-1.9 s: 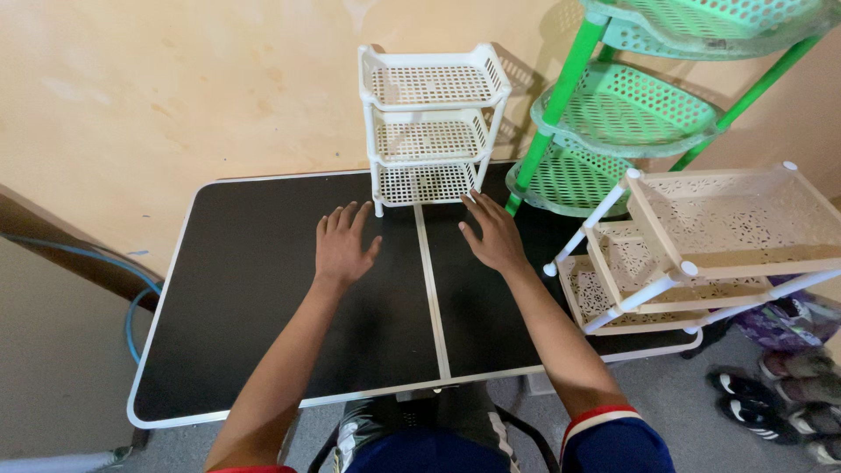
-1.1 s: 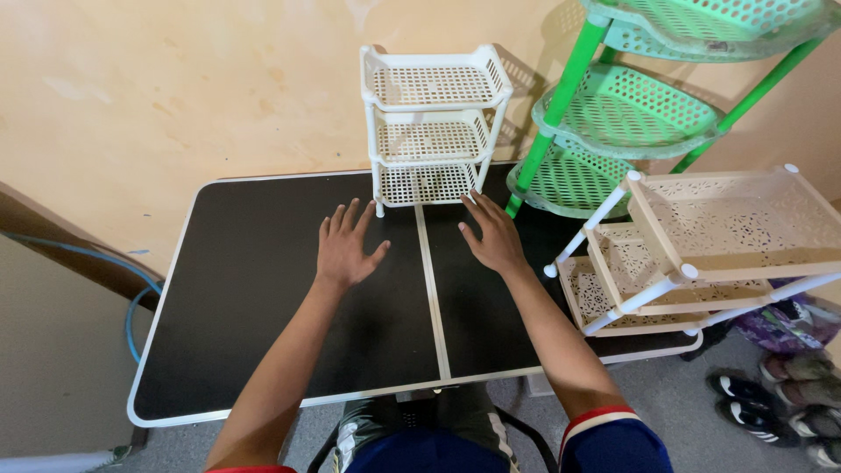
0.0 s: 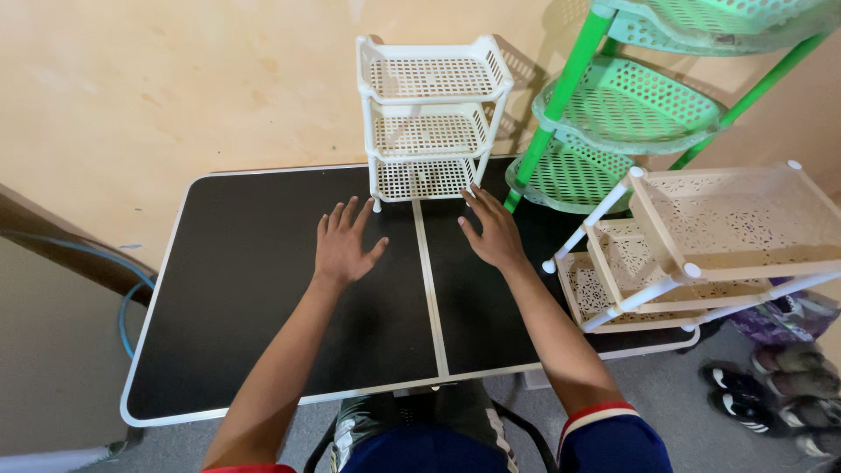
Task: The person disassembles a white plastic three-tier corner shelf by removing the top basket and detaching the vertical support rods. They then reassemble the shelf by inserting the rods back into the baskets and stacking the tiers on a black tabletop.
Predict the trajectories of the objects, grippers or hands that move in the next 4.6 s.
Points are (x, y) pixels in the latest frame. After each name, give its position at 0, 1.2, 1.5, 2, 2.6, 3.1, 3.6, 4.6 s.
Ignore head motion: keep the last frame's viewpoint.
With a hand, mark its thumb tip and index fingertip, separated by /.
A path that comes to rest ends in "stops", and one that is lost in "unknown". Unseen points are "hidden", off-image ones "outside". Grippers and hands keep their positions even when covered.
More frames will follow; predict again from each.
white plastic tiered shelf frame: (426, 154) (432, 150) (432, 155) (432, 204) (438, 260) (435, 268) (433, 276) (384, 271)
white perforated plastic basket: (432, 74) (439, 72) (439, 77) (436, 125) (442, 186) (442, 195) (436, 201) (442, 182)
white plastic support rod: (497, 117) (503, 119) (503, 124) (507, 173) (521, 226) (519, 216) (513, 216) (509, 212)
left hand: (385, 239)/(368, 199) (391, 166)/(368, 136) (390, 172)/(370, 143) (376, 204)/(370, 190) (377, 273)/(372, 261) (410, 302)/(397, 291) (413, 282)/(393, 265) (448, 244)/(438, 215)
right hand: (461, 219)/(463, 189) (484, 160)/(504, 131) (478, 169)/(503, 137) (492, 206)/(512, 176) (500, 251)/(519, 223) (509, 239)/(528, 207) (504, 239)/(511, 230) (441, 223)/(436, 202)

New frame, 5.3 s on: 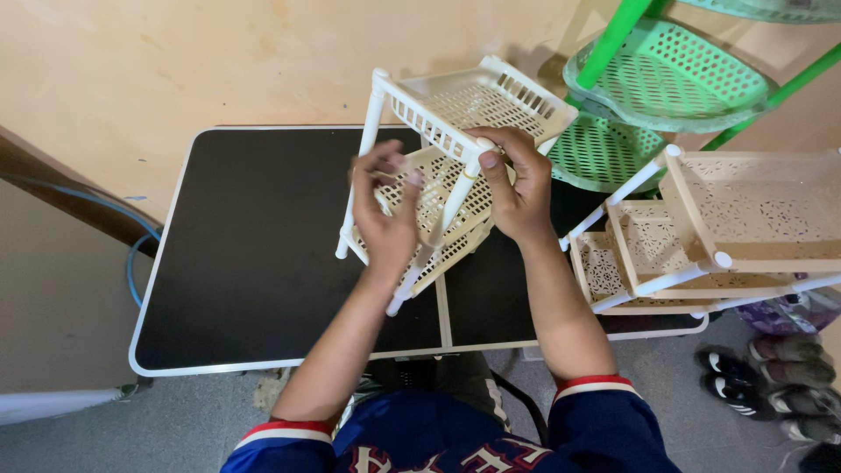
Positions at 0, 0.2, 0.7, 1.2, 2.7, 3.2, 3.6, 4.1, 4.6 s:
white plastic tiered shelf frame: (427, 221) (422, 221) (425, 223) (429, 222) (434, 227) (428, 226) (425, 223) (417, 221) (396, 206)
white perforated plastic basket: (473, 112) (476, 111) (472, 109) (437, 95) (434, 96) (431, 101) (409, 108) (408, 109) (400, 88)
left hand: (417, 173)/(396, 145) (359, 133)/(346, 112) (376, 116)/(377, 96) (401, 161)/(387, 132) (439, 190)/(417, 139) (370, 167)/(379, 177) (319, 118)/(304, 89) (311, 114)/(313, 111) (321, 128)/(309, 113)
right hand: (480, 152)/(471, 136) (487, 155)/(478, 138) (492, 154)/(478, 139) (538, 117)/(512, 116) (443, 141)/(433, 121) (444, 148)/(432, 135) (441, 162)/(431, 149) (489, 130)/(472, 128) (513, 106)/(504, 82)

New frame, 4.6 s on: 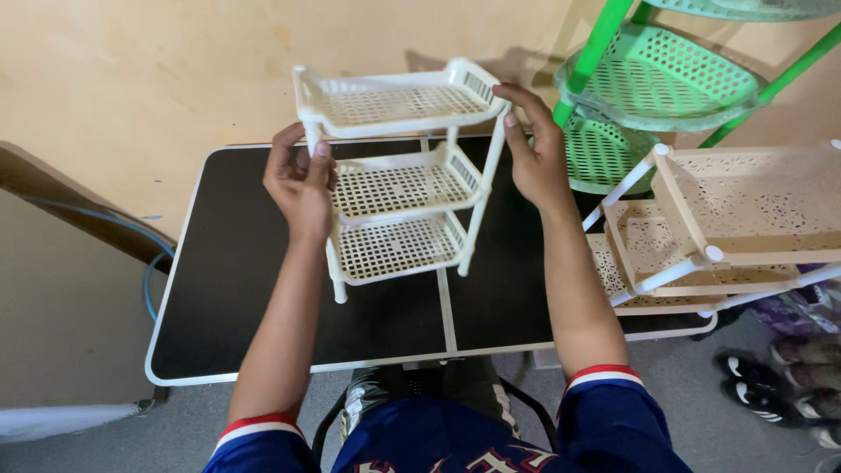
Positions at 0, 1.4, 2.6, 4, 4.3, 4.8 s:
white plastic tiered shelf frame: (398, 214) (387, 221) (415, 227) (429, 241) (431, 243) (423, 232)
white perforated plastic basket: (398, 102) (434, 116) (438, 117) (426, 115) (427, 115) (417, 124)
white plastic support rod: hidden (335, 153) (346, 153) (415, 202) (417, 202) (417, 210)
left hand: (325, 143)/(314, 129) (442, 197)/(432, 168) (352, 157)/(335, 136) (425, 196)/(412, 173) (426, 199)/(415, 174) (445, 215)/(430, 171)
right hand: (505, 115)/(496, 93) (436, 167)/(432, 154) (459, 158)/(448, 150) (414, 179)/(415, 148) (417, 178)/(418, 158) (442, 153)/(439, 137)

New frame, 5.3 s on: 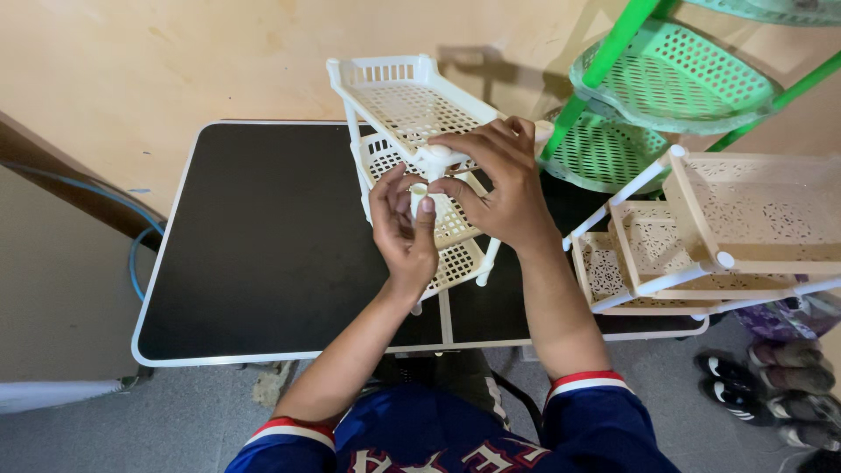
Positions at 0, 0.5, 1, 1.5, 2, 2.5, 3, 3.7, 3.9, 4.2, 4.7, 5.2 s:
white plastic tiered shelf frame: (431, 226) (413, 182) (421, 167) stops
white perforated plastic basket: (427, 112) (437, 75) (453, 65) (419, 74) (451, 112) (352, 125) (145, 234) (161, 312) (174, 319) (170, 327) (163, 324) (159, 327)
white plastic support rod: (422, 206) (427, 186) hidden hidden hidden hidden (437, 179) stops
left hand: (425, 200)/(404, 171) (435, 185)/(430, 164) (421, 169)/(425, 141) (386, 141)/(368, 96) (384, 166)/(390, 116) (296, 191)/(292, 137) (134, 305)/(103, 265) (135, 348)/(115, 346) (149, 350)/(121, 354) (154, 358)/(130, 363) (150, 354)/(111, 362) (143, 357)/(107, 366)
right hand: (429, 186)/(435, 142) (428, 184)/(441, 141) (420, 185)/(433, 145) (419, 195)/(424, 155) (525, 110)/(535, 76) (421, 120)/(428, 79) (226, 193)/(206, 158) (235, 276)/(225, 261) (249, 282)/(236, 274) (238, 285)/(224, 278) (232, 282)/(219, 276) (225, 285)/(214, 277)

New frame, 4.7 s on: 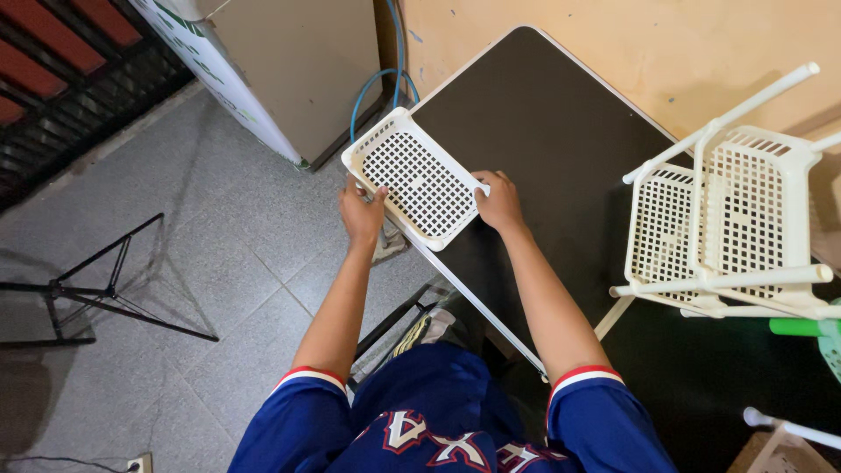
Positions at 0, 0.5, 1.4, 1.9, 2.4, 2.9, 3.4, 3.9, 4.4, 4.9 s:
white plastic tiered shelf frame: (720, 223) (720, 223) (720, 223) (720, 223) (695, 219) (670, 208) (682, 192) (679, 191) (677, 187) (658, 207)
white perforated plastic basket: (414, 180) (410, 180) (435, 207) stops
white plastic support rod: (767, 277) (767, 277) (767, 277) (741, 279) (716, 280) (787, 266) (762, 363) (725, 349) (745, 356) (753, 367)
left hand: (385, 191)/(361, 174) (380, 189)/(356, 173) (483, 170)/(460, 117) (694, 271)/(723, 215) (743, 337)/(757, 284) (787, 324)/(794, 281) (770, 373)/(829, 351) (765, 378)/(808, 347) (781, 396)/(806, 346) (789, 411)/(809, 355)
right hand: (478, 190)/(474, 176) (472, 188)/(470, 175) (549, 188)/(567, 150) (775, 306)/(808, 280) (816, 361)/(816, 335) (788, 354)/(791, 332) outside/(797, 376) (794, 383)/(773, 388) (795, 397)/(836, 418) (820, 407)/outside

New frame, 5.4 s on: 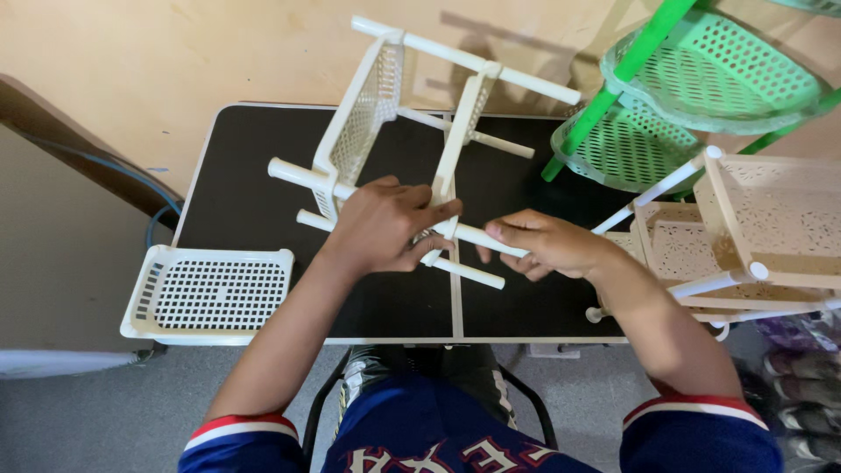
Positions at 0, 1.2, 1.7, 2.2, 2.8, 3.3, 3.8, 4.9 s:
white plastic tiered shelf frame: (410, 147) (397, 191) (403, 180) (400, 162) (413, 156) (407, 169) (430, 162) (461, 144)
white plastic support rod: (497, 243) (503, 214) (499, 215) (501, 211) (504, 205) (542, 180) (600, 173) (558, 192)
left hand: (451, 247)/(456, 206) (466, 230)/(461, 188) (461, 228)/(459, 187) (463, 222)/(459, 181) (460, 220)/(460, 177) (438, 206)/(434, 163) (413, 185)/(402, 161) (435, 175)/(430, 162)
right hand: (487, 219)/(488, 257) (495, 221)/(510, 204) (497, 218)/(504, 197) (506, 215)/(504, 200) (508, 207)/(506, 187) (560, 183)/(558, 182) (591, 176)/(613, 166) (561, 204)/(571, 183)

